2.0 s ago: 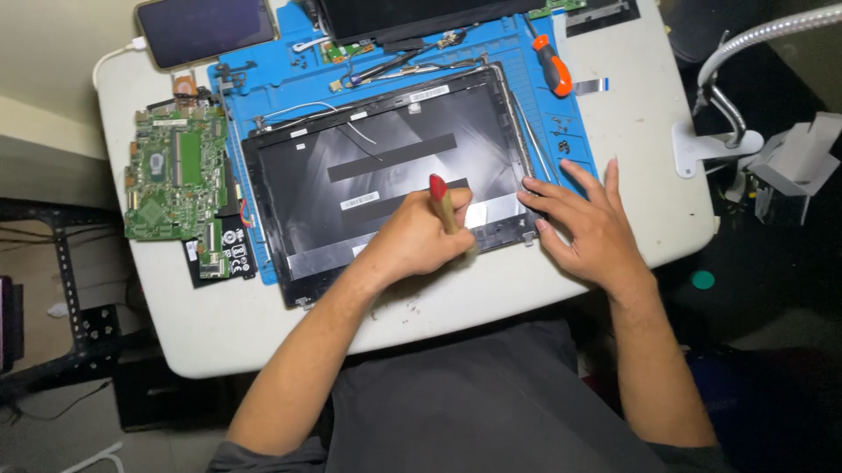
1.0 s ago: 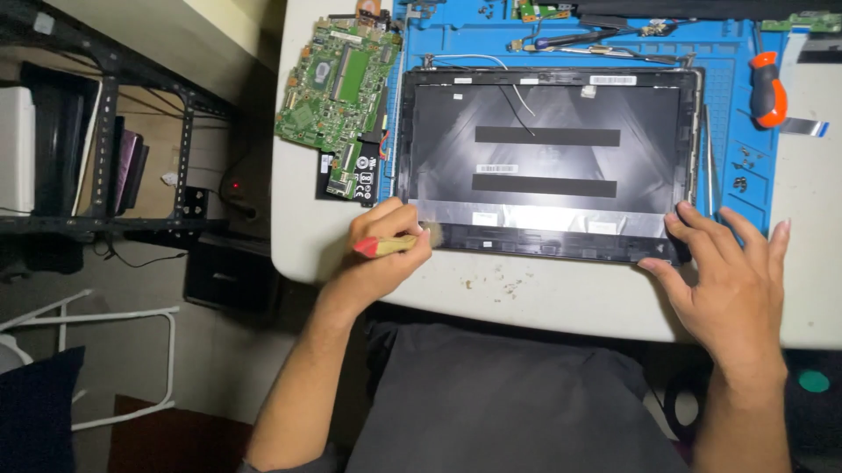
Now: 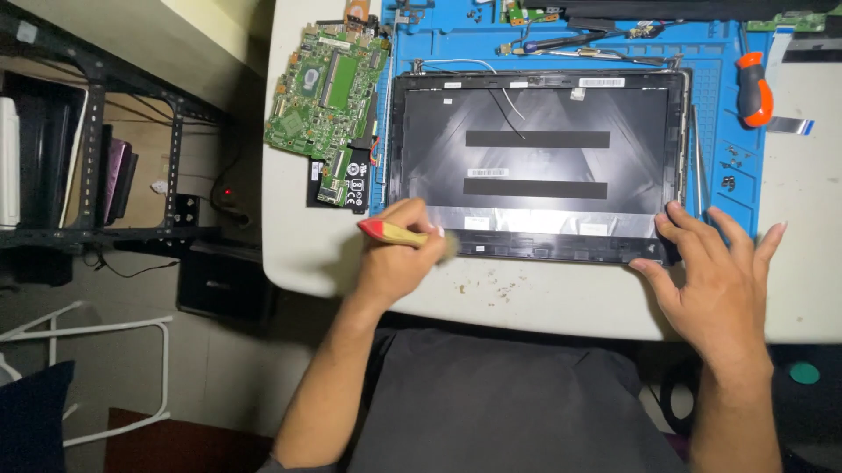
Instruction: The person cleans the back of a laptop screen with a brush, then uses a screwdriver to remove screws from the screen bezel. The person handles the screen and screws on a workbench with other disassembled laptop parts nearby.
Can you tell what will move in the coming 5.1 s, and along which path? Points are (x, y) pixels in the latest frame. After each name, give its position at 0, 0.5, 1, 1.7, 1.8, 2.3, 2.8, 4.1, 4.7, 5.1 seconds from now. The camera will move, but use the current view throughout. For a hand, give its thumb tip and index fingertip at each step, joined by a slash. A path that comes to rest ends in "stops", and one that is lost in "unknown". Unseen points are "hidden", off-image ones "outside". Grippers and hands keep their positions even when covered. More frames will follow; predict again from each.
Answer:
wooden brush with red tip: (405, 236) (574, 252) (700, 62) (715, 101) (710, 104) (719, 155) (722, 214) (476, 67) (465, 58) (522, 54)
left hand: (433, 230)/(418, 243) (603, 259)/(580, 259) (725, 59)/(702, 68) (734, 121)/(715, 119) (730, 117)/(713, 116) (736, 168)/(719, 166) (737, 237)/(719, 228) (495, 73)/(484, 73) (473, 82)/(460, 39) (525, 84)/(522, 56)
right hand: (637, 264)/(662, 223) (641, 269)/(672, 229) (639, 286)/(699, 245) (648, 278)/(716, 246) (652, 278)/(717, 245) (654, 281)/(743, 250) (651, 279)/(734, 245) (589, 234)/(640, 173) stops

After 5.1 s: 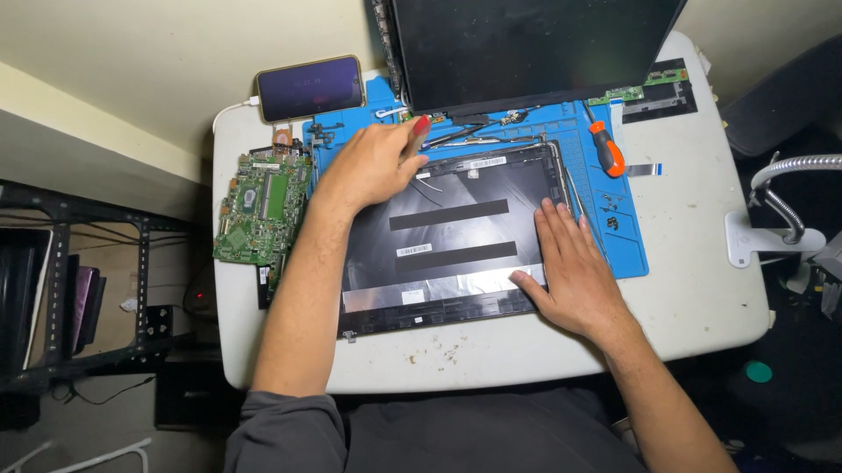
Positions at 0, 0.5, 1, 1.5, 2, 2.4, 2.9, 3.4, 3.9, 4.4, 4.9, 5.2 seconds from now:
wooden brush with red tip: (413, 143) (482, 146) (559, 135) (562, 115) (552, 115) (566, 135) (567, 182) (579, 183) (596, 234) (481, 166) (356, 151) (309, 149)
left hand: (420, 165)/(415, 144) (492, 166)/(480, 159) (572, 154)/(556, 147) (566, 139)/(558, 137) (570, 124)/(553, 128) (582, 155)/(560, 156) (586, 199)/(564, 201) (597, 194)/(574, 201) (616, 251)/(593, 253) (507, 164)/(493, 169) (375, 150)/(367, 161) (321, 142)/(319, 155)
right hand: (510, 272)/(537, 217) (511, 274)/(538, 217) (514, 273)/(541, 216) (515, 272)/(542, 215) (510, 274)/(542, 216) (514, 280)/(548, 229) (533, 277)/(576, 226) (557, 304)/(611, 258) (559, 300)/(616, 254) (545, 290)/(586, 232) (465, 225)/(476, 162) (462, 225)/(474, 164)

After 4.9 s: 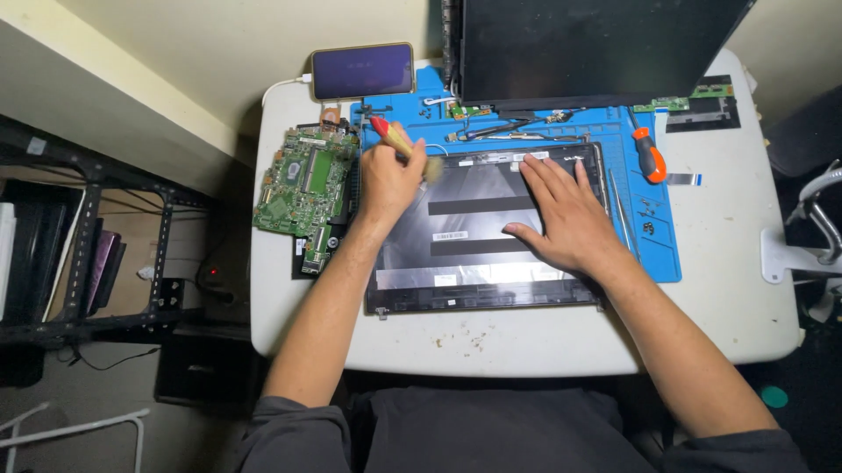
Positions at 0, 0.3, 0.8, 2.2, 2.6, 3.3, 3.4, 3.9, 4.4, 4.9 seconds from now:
wooden brush with red tip: (403, 145) (358, 138) (343, 147) (357, 258) (364, 285) (359, 289) (360, 293) (482, 284) (577, 275) (592, 293)
left hand: (422, 144)/(411, 155) (370, 131)/(366, 145) (357, 142)/(352, 155) (373, 264)/(351, 273) (381, 283)/(368, 293) (365, 291)/(360, 307) (378, 288)/(363, 302) (506, 285)/(488, 295) (609, 283)/(587, 285) (618, 301)/(592, 302)
right hand: (504, 228)/(521, 167) (502, 227)/(518, 168) (501, 226)/(516, 169) (495, 221)/(510, 165) (494, 223)/(508, 166) (493, 224)/(510, 168) (495, 224)/(511, 169) (518, 226)/(529, 169) (561, 198)/(538, 169) (566, 192)/(537, 166)

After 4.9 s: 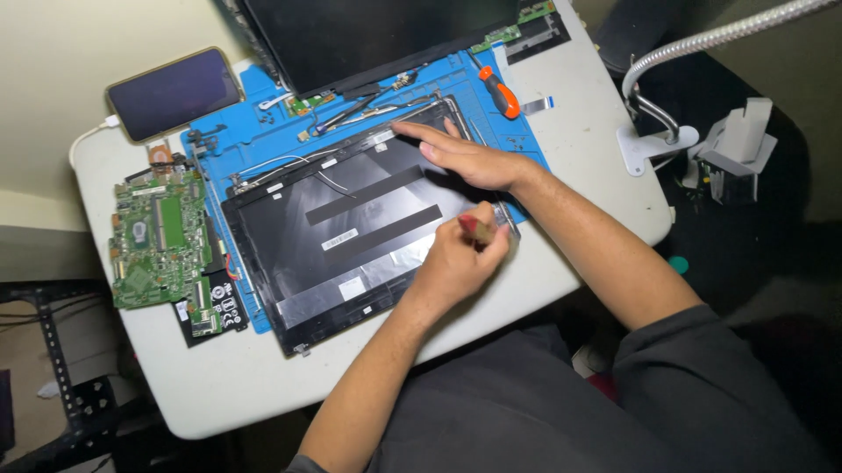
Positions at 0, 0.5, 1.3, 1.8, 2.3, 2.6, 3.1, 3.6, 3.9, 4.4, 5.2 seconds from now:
wooden brush with red tip: (483, 233) (245, 173) (422, 77) (429, 68) (445, 84) (449, 85) (481, 147) (508, 187) (521, 200) (470, 211) (443, 218)
left hand: (507, 231)/(487, 241) (267, 153)/(262, 170) (435, 78)/(428, 80) (444, 66)/(439, 66) (460, 88)/(448, 91) (463, 88)/(448, 89) (502, 157)/(484, 159) (526, 203)/(506, 205) (540, 219)/(516, 223) (487, 226)/(467, 231) (461, 229)/(444, 235)
right hand: (421, 145)/(390, 127) (451, 209)/(458, 152) (447, 216)/(459, 163) (447, 216)/(461, 163) (451, 216)/(467, 172) (492, 255)/(504, 196) (496, 249)/(526, 198) (495, 258)/(530, 192) (496, 255)/(514, 202) (484, 253)/(487, 199) (480, 254)/(482, 200)

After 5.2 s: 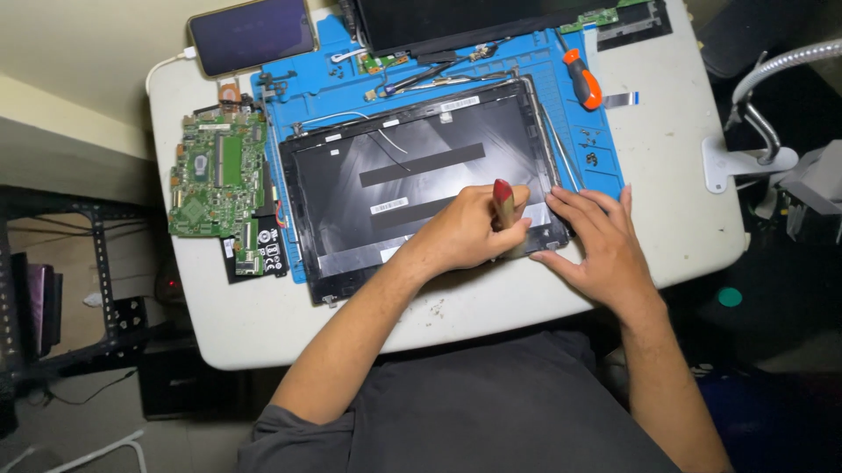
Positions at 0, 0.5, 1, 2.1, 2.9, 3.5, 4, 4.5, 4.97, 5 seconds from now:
wooden brush with red tip: (507, 213) (321, 259) (315, 277) (239, 262) (286, 232) (296, 272) (293, 130) (422, 99) (492, 55) (499, 52)
left hand: (524, 227)/(504, 231) (343, 247)/(329, 266) (325, 267)/(314, 284) (258, 233)/(254, 254) (302, 243)/(293, 257) (311, 266)/(301, 285) (308, 113)/(297, 128) (448, 101)/(432, 112) (521, 61)/(502, 68) (526, 52)/(507, 58)
right hand: (532, 256)/(546, 200) (516, 267)/(541, 190) (443, 266)/(436, 217) (442, 268)/(435, 218) (437, 270)/(435, 218) (438, 271)/(434, 220) (441, 272)/(435, 220) (446, 271)/(440, 220) (453, 271)/(449, 221) (454, 272)/(450, 222)

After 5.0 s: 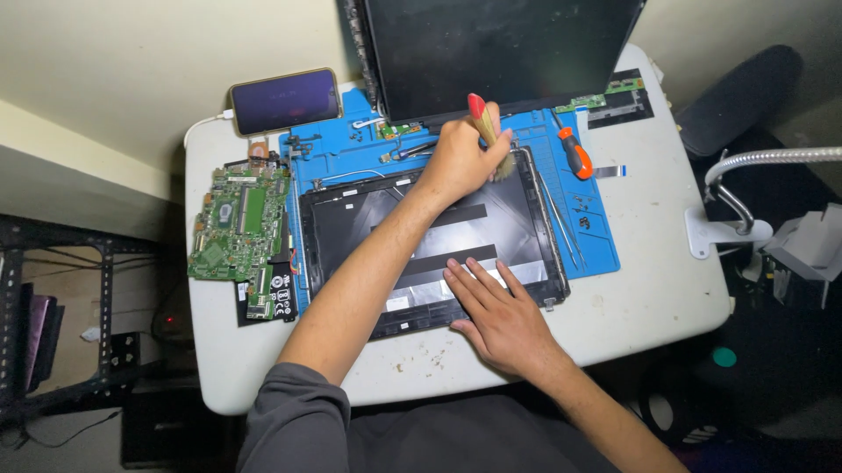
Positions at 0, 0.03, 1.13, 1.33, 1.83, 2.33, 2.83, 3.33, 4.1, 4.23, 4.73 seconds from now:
wooden brush with red tip: (488, 131) (494, 129) (556, 224) (530, 245) (226, 307) (239, 285) (275, 112) (275, 51) outside outside outside
black plastic screen bezel: (430, 244) (430, 244) (430, 244) (430, 244) (434, 244) (436, 200) (459, 22) outside outside outside outside
black LCD screen panel: (500, 49) (500, 49) (500, 49) (500, 49) (500, 49) (500, 49) (500, 49) (500, 49) (470, 17) (472, 15) (480, 30)
left hand: (513, 137)/(496, 142) (517, 130)/(501, 134) (563, 249)/(546, 249) (548, 258)/(537, 261) (247, 292)/(272, 300) (283, 273)/(282, 270) (310, 104)/(316, 101) (304, 36)/(305, 30) outside outside outside
right hand: (449, 322)/(446, 274) (450, 323)/(448, 275) (444, 319)/(450, 292) (438, 315)/(442, 296) (463, 323)/(437, 303) (482, 285)/(452, 270) (473, 198)/(474, 170) (460, 210)/(463, 190) (429, 23)/outside (428, 20)/outside (437, 44)/outside

